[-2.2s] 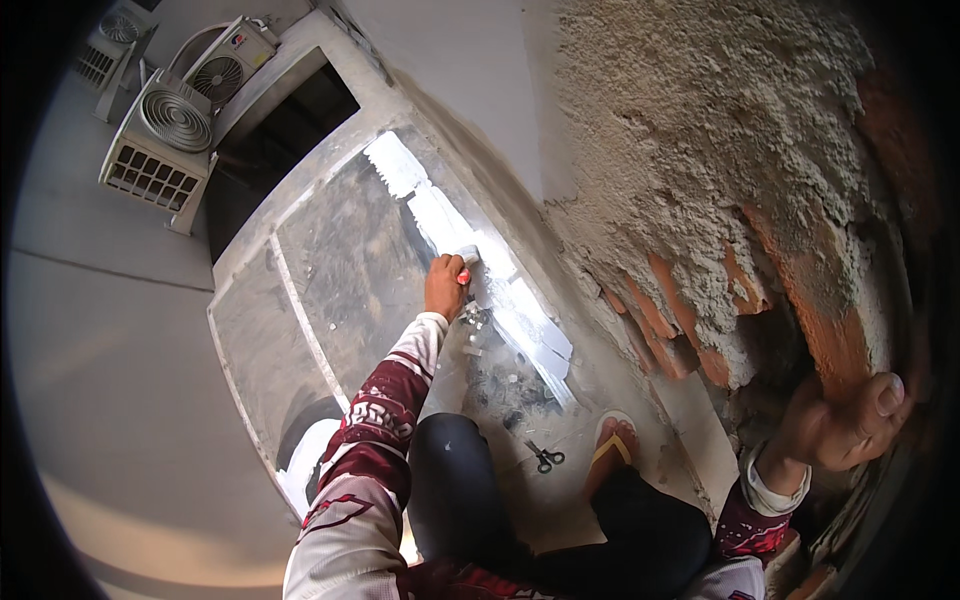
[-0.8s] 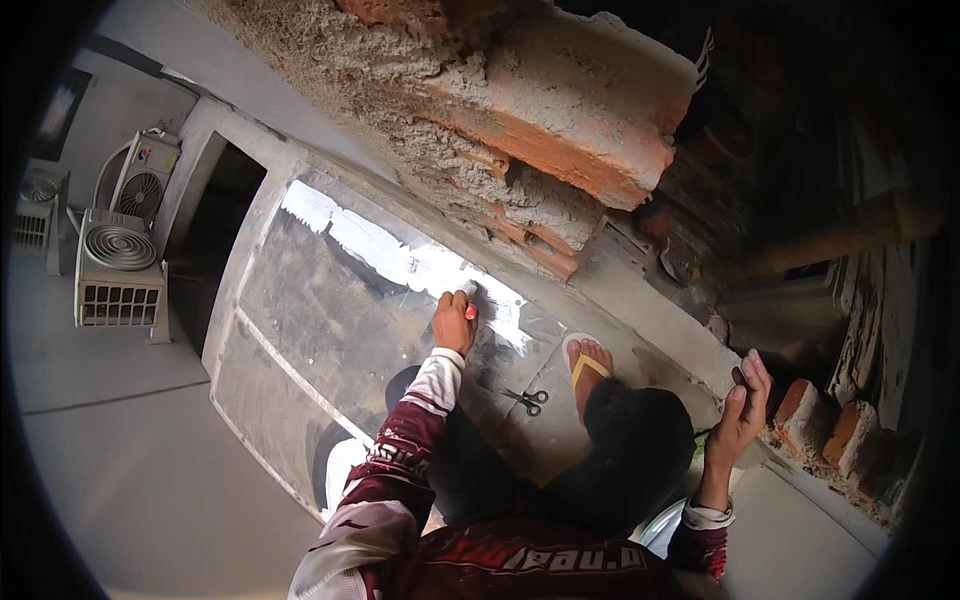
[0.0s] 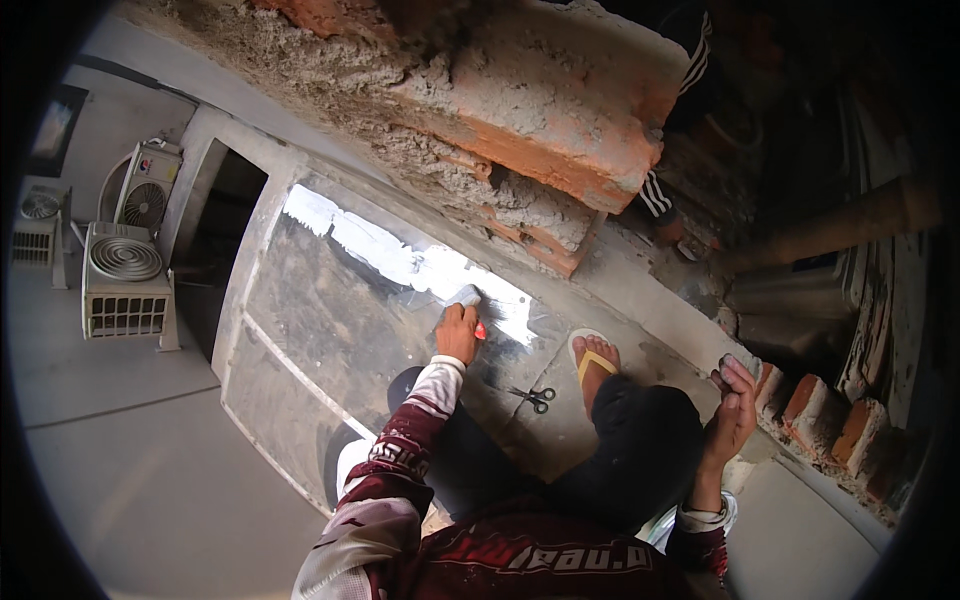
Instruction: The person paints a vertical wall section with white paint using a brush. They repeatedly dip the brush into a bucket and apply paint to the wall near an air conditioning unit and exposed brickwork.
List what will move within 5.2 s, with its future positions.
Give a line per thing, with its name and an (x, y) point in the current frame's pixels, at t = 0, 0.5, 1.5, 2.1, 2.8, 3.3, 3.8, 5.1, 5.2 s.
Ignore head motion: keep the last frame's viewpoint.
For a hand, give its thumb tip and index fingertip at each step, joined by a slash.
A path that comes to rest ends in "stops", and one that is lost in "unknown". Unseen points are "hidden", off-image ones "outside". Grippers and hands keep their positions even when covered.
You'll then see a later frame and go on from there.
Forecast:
paintbrush with red-tipped wooden handle: (470, 306) (467, 304) (463, 305) (545, 373) (790, 540) (700, 519) (692, 519) (677, 539) (681, 541)
left hand: (476, 324)/(473, 318) (472, 321)/(471, 312) (464, 320)/(462, 315) (536, 391)/(550, 386) (708, 454)/(745, 452) (458, 339)/(465, 319) (444, 339)/(448, 324) (479, 343)/(481, 329) (481, 344)/(482, 330)
right hand: (735, 394)/(724, 373) (736, 390)/(724, 371) (718, 392)/(720, 374) (540, 460)/(571, 399) (794, 573)/(797, 566) (710, 523)/(708, 534) (705, 523)/(699, 530) (678, 560)/(679, 551) (679, 560)/(680, 551)

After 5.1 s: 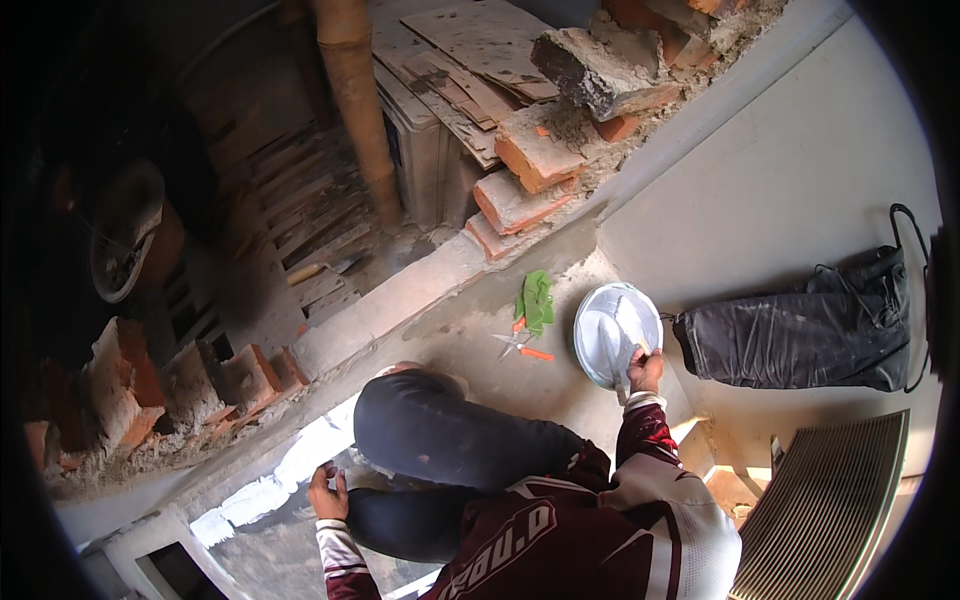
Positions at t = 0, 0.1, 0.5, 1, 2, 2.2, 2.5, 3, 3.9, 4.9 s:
paintbrush with red-tipped wooden handle: (636, 345) (639, 342) (631, 315) (513, 277) (222, 494) (220, 512) (221, 511) (221, 503) (234, 508) (223, 513)
left hand: (339, 474)/(330, 467) (340, 473)/(331, 466) (347, 478)/(339, 471) (353, 495)/(342, 491) (402, 583)/(394, 591) (439, 597)/outside (460, 585)/(450, 598) (445, 592)/(441, 599) (429, 588)/(424, 595) (428, 579)/(422, 588)
right hand: (659, 348)/(650, 345) (660, 347)/(651, 344) (656, 323)/(645, 320) (534, 261)/(517, 267) (213, 491)/(210, 484) (214, 507)/(211, 502) (215, 509)/(212, 505) (218, 501)/(215, 497) (245, 504)/(241, 507) (232, 509)/(229, 514)

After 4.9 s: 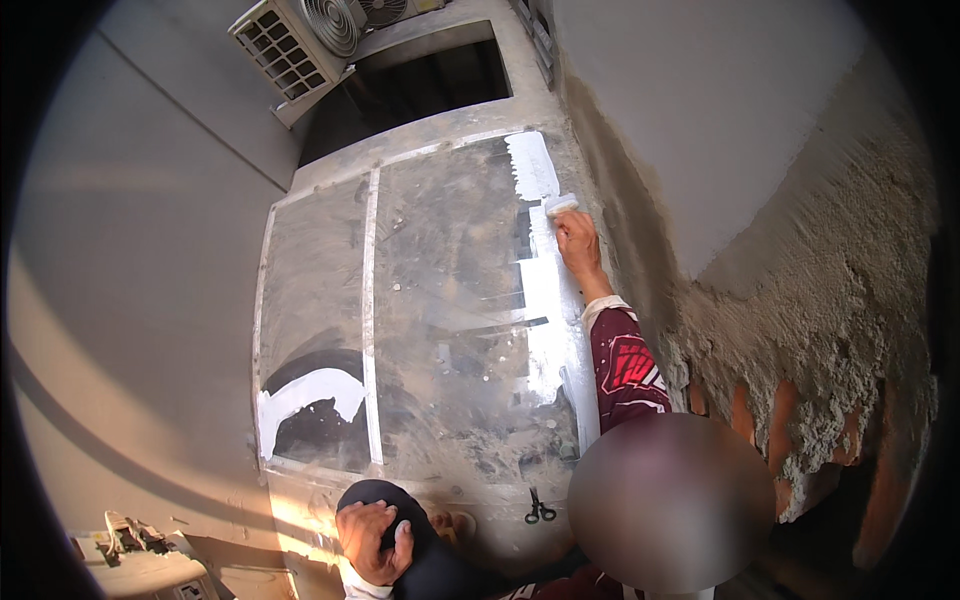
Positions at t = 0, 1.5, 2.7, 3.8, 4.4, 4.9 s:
paintbrush with red-tipped wooden handle: (564, 213) (572, 275) outside outside outside outside
left hand: (402, 524)/(393, 516) (399, 488)/(392, 482) (504, 432)/(506, 418) (506, 394)/(507, 378) (517, 406)/(522, 388) (529, 426)/(535, 413)
right hand: (564, 230)/(560, 223) (580, 309)/(575, 304) outside outside outside outside

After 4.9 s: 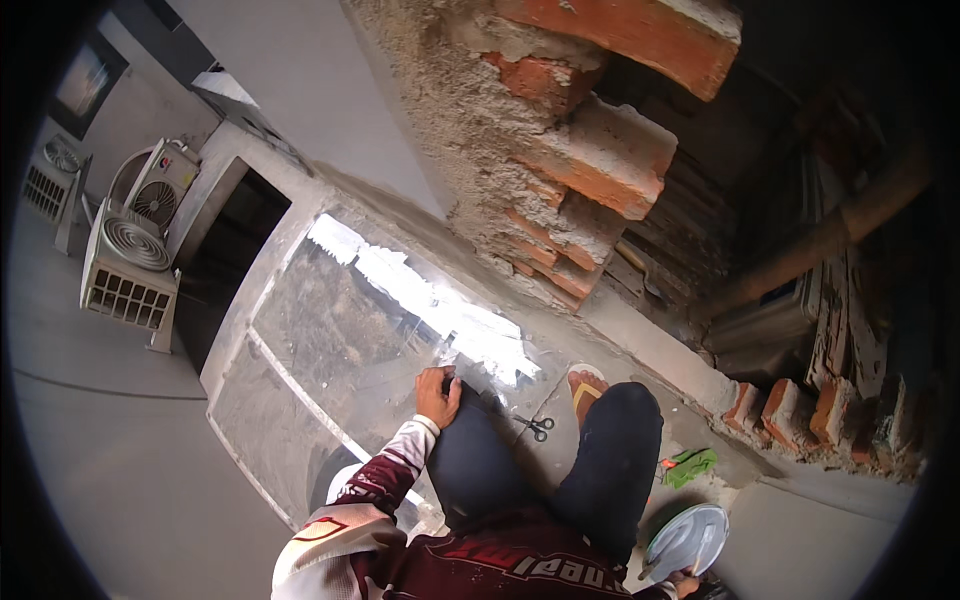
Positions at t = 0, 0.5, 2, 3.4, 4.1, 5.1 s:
paintbrush with red-tipped wooden handle: (696, 562) (751, 455) (326, 249) (312, 240) (319, 236) (305, 227)
left hand: (451, 380)/(446, 370) (479, 384)/(475, 373) (333, 255)/(340, 259) (313, 251)/(312, 251) (322, 240)/(318, 238) (309, 229)/(309, 226)
right hand: (686, 563)/(686, 563) (747, 476)/(747, 470) (635, 232)/(640, 219) (625, 256)/(649, 243) (623, 256)/(645, 242) (631, 258)/(651, 242)

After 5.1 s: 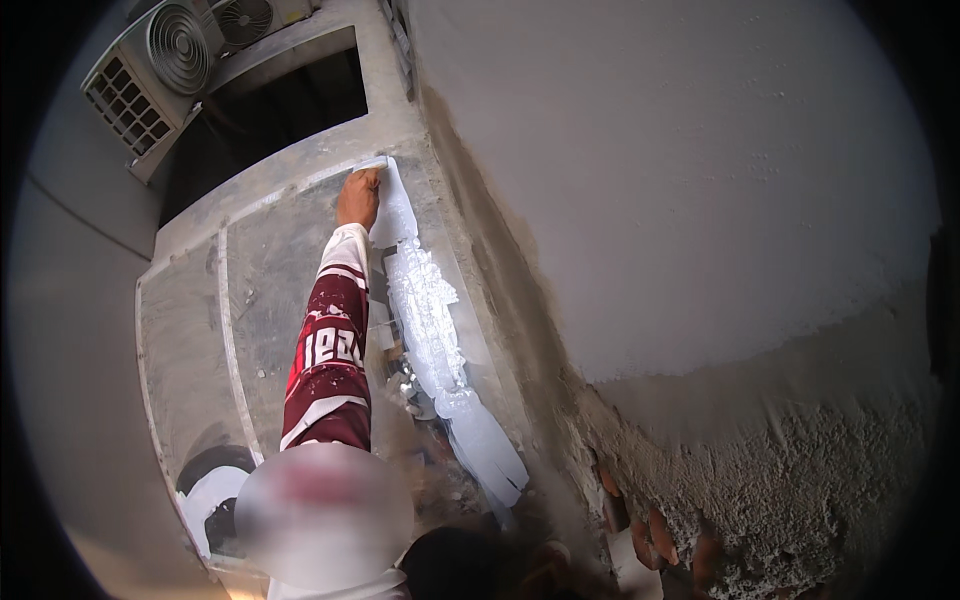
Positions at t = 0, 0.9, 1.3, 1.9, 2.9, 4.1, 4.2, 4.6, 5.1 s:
paintbrush with red-tipped wooden handle: (370, 174) (386, 217) (384, 220) (376, 212) (367, 234) hidden hidden outside outside
left hand: (373, 181)/(375, 176) (388, 237)/(394, 226) (385, 236)/(389, 225) (378, 229)/(379, 221) (363, 245)/(358, 234) unknown
right hand: (723, 556)/(754, 565) (727, 566)/(759, 577) (729, 571)/(759, 582) (731, 570)/(764, 585) (749, 566)/(768, 541) unknown

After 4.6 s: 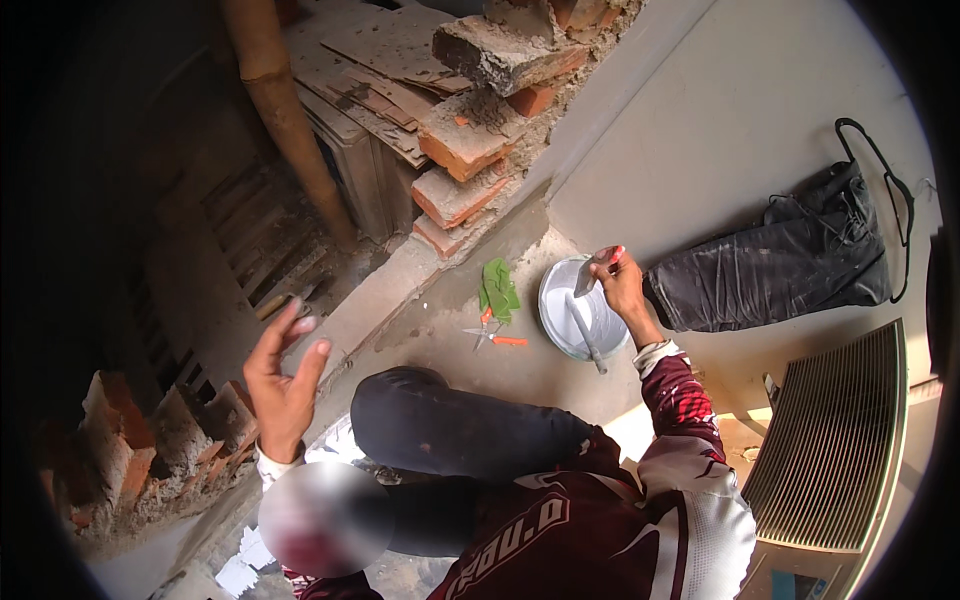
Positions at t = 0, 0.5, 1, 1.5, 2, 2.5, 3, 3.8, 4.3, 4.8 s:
paintbrush with red-tipped wooden handle: (595, 268) (637, 299) (607, 292) (596, 305) (594, 309) (604, 317) (608, 314) (609, 290) (592, 305) (605, 314)
left hand: (325, 345)/(299, 303) (463, 314)/(454, 274) (614, 361)/(598, 358) (603, 351)/(604, 367) (581, 351)/(585, 370) (582, 347)/(575, 368) stops
right hand: (595, 267)/(602, 259) (648, 295)/(648, 295) (616, 285)/(618, 283) (605, 297)/(605, 298) (607, 299)/(608, 300) (618, 307)/(619, 309) (620, 304)/(619, 306) (614, 284)/(621, 278) (608, 300)/(612, 295) (622, 304)/(625, 303)

